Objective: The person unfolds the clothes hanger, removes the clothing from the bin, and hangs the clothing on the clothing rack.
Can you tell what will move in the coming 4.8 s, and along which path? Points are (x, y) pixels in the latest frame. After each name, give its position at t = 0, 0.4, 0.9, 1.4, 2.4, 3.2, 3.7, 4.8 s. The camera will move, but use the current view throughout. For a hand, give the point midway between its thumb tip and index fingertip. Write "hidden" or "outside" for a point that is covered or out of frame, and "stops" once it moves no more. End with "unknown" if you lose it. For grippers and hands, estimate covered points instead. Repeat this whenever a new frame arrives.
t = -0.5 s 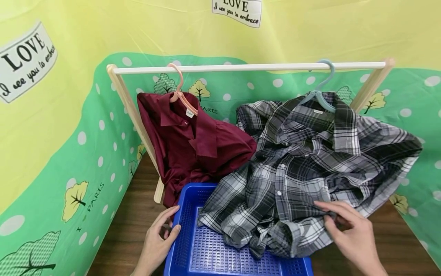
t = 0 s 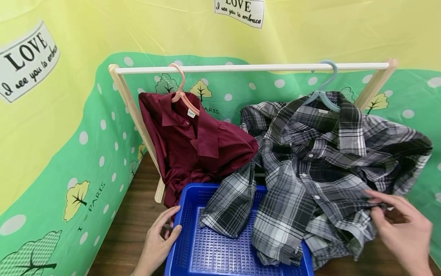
right hand: (384, 200) (382, 204) (353, 206) (313, 219) (290, 230) (298, 224) (305, 216) (319, 215)

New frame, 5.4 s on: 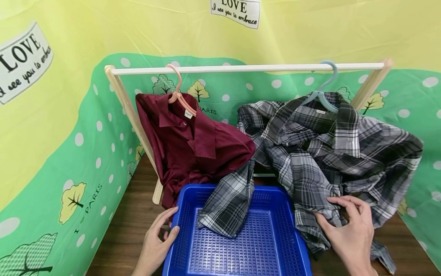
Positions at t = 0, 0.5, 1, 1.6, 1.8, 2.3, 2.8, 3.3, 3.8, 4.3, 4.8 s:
right hand: (332, 206) (337, 206) (322, 210) (324, 209) (321, 207) (299, 208) (272, 211) (257, 218) (251, 227) (257, 222) (270, 206)

